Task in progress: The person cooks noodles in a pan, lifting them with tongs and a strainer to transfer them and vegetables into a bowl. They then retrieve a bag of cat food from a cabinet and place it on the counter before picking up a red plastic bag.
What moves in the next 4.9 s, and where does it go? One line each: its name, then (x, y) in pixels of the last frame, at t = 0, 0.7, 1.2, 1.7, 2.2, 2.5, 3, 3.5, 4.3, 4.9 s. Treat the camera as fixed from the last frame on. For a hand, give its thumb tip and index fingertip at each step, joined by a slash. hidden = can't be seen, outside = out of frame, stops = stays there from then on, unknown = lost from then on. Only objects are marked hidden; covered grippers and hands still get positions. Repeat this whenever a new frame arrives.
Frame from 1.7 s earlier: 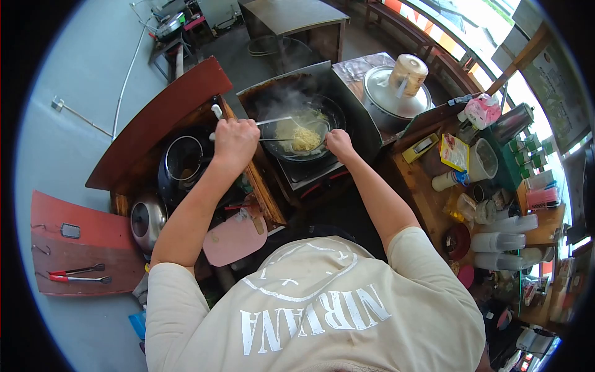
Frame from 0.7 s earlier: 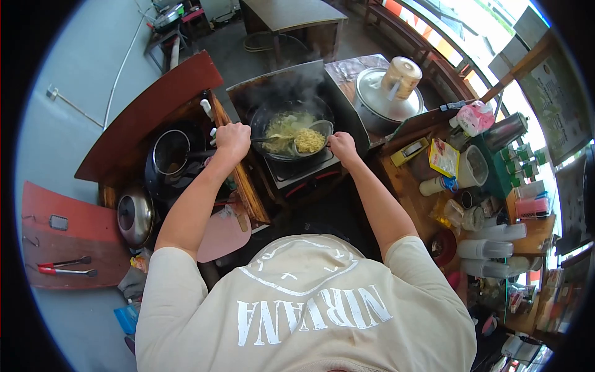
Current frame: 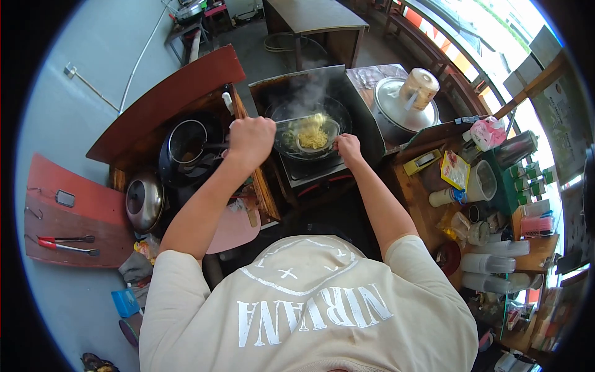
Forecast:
long metal tongs: (291, 121) (285, 130) (297, 104) (270, 125) (238, 136) (272, 121) (261, 87) (284, 88) (200, 164) (219, 228)
round metal mesh strainer: (317, 136) (326, 121) (327, 128) (321, 117) (315, 106) (312, 100) (338, 120) (324, 116) (318, 103) (313, 102)
left hand: (266, 130)/(262, 131) (270, 142)/(262, 138) (270, 111)/(269, 113) (250, 139)/(243, 135) (223, 161)/(210, 153) (250, 139)/(242, 133) (232, 102)/(226, 98) (249, 101)/(244, 100) (187, 208)/(172, 193) (206, 248)/(200, 233)
right hand: (334, 139)/(333, 142) (349, 118)/(348, 122) (347, 126)/(346, 130) (343, 125)/(341, 128) (341, 110)/(340, 112) (342, 100)/(340, 102) (362, 121)/(359, 124) (346, 122)/(344, 125) (343, 111)/(342, 114) (340, 118)/(338, 118)

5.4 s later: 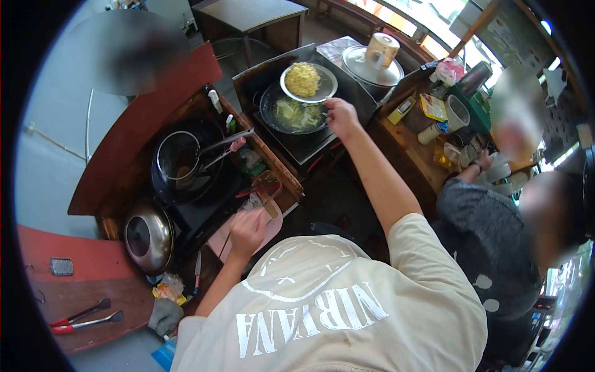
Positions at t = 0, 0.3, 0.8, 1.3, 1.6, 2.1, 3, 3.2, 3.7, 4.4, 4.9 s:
round metal mesh strainer: (309, 83) (298, 97) (291, 82) (291, 87) (290, 80) (290, 68) (314, 74) (283, 66) (285, 83) (286, 101) (308, 100)
red and black bowl: hidden hidden (458, 177) (458, 177) (453, 181) (400, 159) (331, 101) (337, 101) (359, 104) (368, 111) (372, 119)
left hand: (263, 214)/(260, 208) (304, 109)/(310, 120) (292, 99)/(294, 99) (289, 103)/(291, 104) (288, 95)/(292, 96) (271, 73)/(276, 80) (291, 73)/(285, 75) (269, 76)/(269, 83) (275, 81)/(273, 82) (275, 100)/(274, 103) (295, 106)/(297, 107)
right hand: (326, 100)/(323, 101) (310, 114)/(307, 116) (378, 137)/(373, 138) (452, 185)/(444, 184) (450, 193)/(443, 190) (401, 177)/(394, 180) (340, 111)/(336, 119) (348, 114)/(343, 121) (373, 122)/(368, 126) (381, 129)/(377, 133) (385, 138)/(381, 141)

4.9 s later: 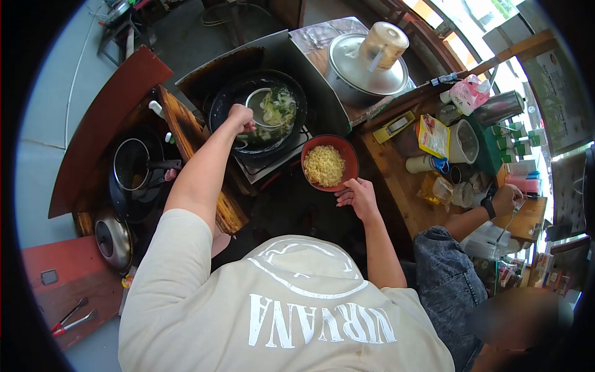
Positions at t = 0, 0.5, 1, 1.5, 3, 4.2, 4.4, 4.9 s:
round metal mesh strainer: (269, 107) (271, 105) (251, 87) (223, 45) (209, 66) (194, 66) (191, 67) (187, 71)
red and black bowl: (329, 163) (332, 166) (319, 164) (297, 158) (277, 141) (263, 147) (265, 144) (266, 143)
left hand: (251, 114)/(253, 116) (252, 107)/(254, 110) (228, 90)/(229, 95) (194, 62)/(198, 66) (179, 76)/(184, 82) (165, 71)/(169, 81) (162, 72)/(167, 82) (157, 76)/(162, 87)
right hand: (347, 182)/(341, 184) (350, 186)/(344, 187) (339, 183)/(333, 184) (319, 176)/(313, 178) (295, 153)/(292, 157) (307, 163)/(298, 147) (289, 161)/(287, 155) (291, 158)/(286, 159)

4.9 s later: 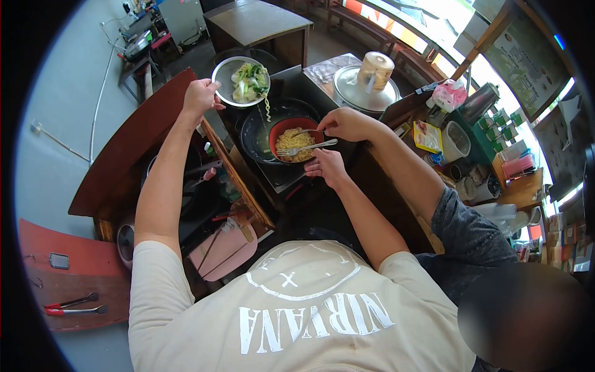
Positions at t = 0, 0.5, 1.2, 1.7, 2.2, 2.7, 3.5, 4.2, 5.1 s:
round metal mesh strainer: (241, 82) (240, 80) (268, 83) (304, 118) (302, 101) (255, 125) (283, 123) (281, 128) (276, 132)
red and black bowl: (296, 139) (295, 140) (297, 137) (308, 132) (304, 127) (321, 133) (349, 143) (358, 147) (355, 154)
left hand: (218, 82)/(222, 90) (218, 80)/(221, 89) (245, 78)/(246, 88) (288, 106)/(289, 101) (283, 102)/(285, 95) (250, 121)/(248, 122) (269, 126)/(272, 130) (270, 134)/(269, 137) (263, 134)/(260, 137)
right hand: (314, 151)/(311, 154) (313, 152)/(308, 153) (317, 148)/(312, 152) (323, 138)/(319, 143) (322, 137)/(318, 141) (337, 146)/(332, 150) (369, 158)/(362, 161) (375, 161)/(369, 164) (373, 169)/(367, 172)

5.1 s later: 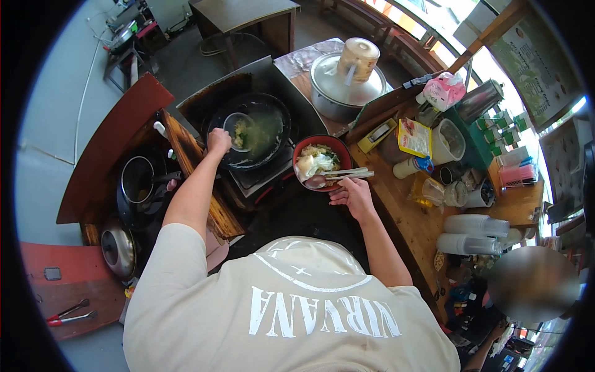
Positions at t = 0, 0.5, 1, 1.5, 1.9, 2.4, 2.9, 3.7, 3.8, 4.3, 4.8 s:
round metal mesh strainer: (242, 132) (262, 130) (226, 129) (261, 133) (257, 120) (252, 128) (238, 126) (232, 125) (232, 120) (238, 124) (228, 113)
red and black bowl: (322, 163) (321, 165) (316, 166) (320, 167) (318, 168) (317, 177) (302, 174) (291, 157) (291, 156) (291, 155) (276, 150)
left hand: (227, 136)/(225, 138) (245, 131)/(247, 137) (214, 134)/(213, 137) (243, 135)/(245, 139) (239, 124)/(240, 129) (229, 128)/(233, 132) (216, 132)/(220, 140) (210, 129)/(215, 135) (209, 125)/(215, 132) (218, 130)/(222, 134) (205, 114)/(207, 120)
right hand: (342, 181)/(335, 184) (341, 183)/(334, 185) (336, 185)/(329, 188) (339, 186)/(333, 188) (335, 188)/(329, 189) (334, 195)/(327, 197) (323, 190)/(315, 193) (312, 169)/(307, 174) (312, 169)/(306, 173) (310, 168)/(304, 172) (294, 159)/(290, 163)

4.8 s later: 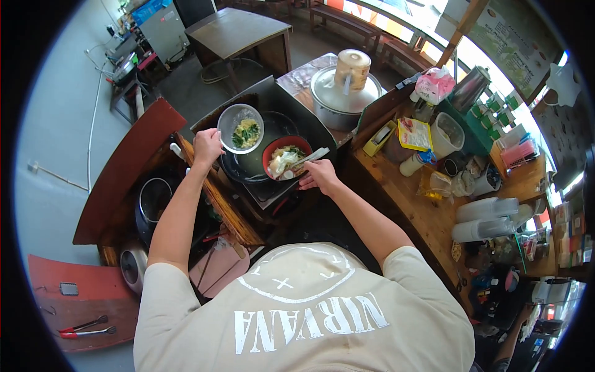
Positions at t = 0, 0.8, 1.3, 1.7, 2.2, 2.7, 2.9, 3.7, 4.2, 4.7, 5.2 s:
round metal mesh strainer: (241, 128) (276, 135) (282, 145) (247, 139) (253, 143) (244, 143) (259, 153) (262, 137) (272, 146) (264, 156) (254, 143)
red and black bowl: (287, 158) (289, 140) (311, 138) (359, 169) (417, 218) (417, 213) (411, 209) (402, 208) (388, 200) (339, 181) (306, 169)
left hand: (220, 131)/(222, 136) (243, 155)/(254, 138) (247, 158)/(258, 142) (231, 150)/(235, 153) (240, 150)/(240, 152) (229, 143)/(230, 146) (242, 155)/(244, 159) (247, 144)/(251, 148) (255, 151)/(258, 153) (245, 158)/(246, 163) (237, 157)/(241, 158)
right hand: (305, 164)/(302, 169) (306, 144)/(302, 151) (326, 152)/(322, 157) (374, 189)/(368, 191) (417, 240)/(414, 238) (419, 235)/(415, 233) (414, 230)/(410, 228) (407, 230)/(402, 227) (395, 221)/(391, 219) (356, 198)/(351, 199) (326, 180)/(320, 183)

